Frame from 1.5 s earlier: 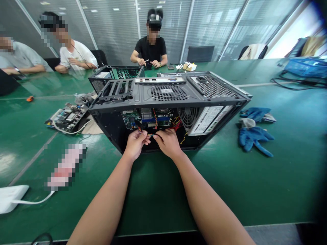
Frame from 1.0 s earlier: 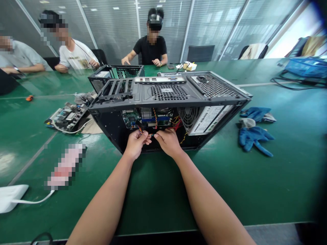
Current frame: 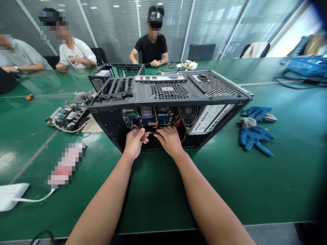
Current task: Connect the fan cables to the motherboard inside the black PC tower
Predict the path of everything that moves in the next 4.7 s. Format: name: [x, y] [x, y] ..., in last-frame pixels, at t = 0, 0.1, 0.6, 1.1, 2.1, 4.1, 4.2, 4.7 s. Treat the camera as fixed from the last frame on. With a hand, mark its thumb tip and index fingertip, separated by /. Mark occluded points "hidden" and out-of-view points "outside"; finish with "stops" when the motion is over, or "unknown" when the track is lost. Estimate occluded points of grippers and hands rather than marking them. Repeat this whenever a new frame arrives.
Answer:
red, black and yellow cable bundle: [152, 133] [151, 133] [152, 132] [157, 131] [161, 136] stops
left hand: [145, 128]/[143, 133] [145, 127]/[144, 133] [150, 136]/[149, 130] [151, 137]/[153, 132] [154, 135]/[153, 144] [157, 136]/[156, 136] [157, 136]/[156, 135] [159, 135]/[160, 141]
right hand: [155, 134]/[155, 133] [155, 134]/[155, 132] [155, 134]/[155, 134] [165, 130]/[164, 129] [164, 126]/[165, 129] [163, 123]/[166, 132] stops

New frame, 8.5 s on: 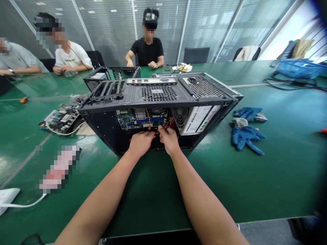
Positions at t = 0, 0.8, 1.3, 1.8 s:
left hand: [153, 137]/[152, 137] [157, 135]/[159, 140] [158, 138]/[157, 141] [157, 138]/[156, 138]

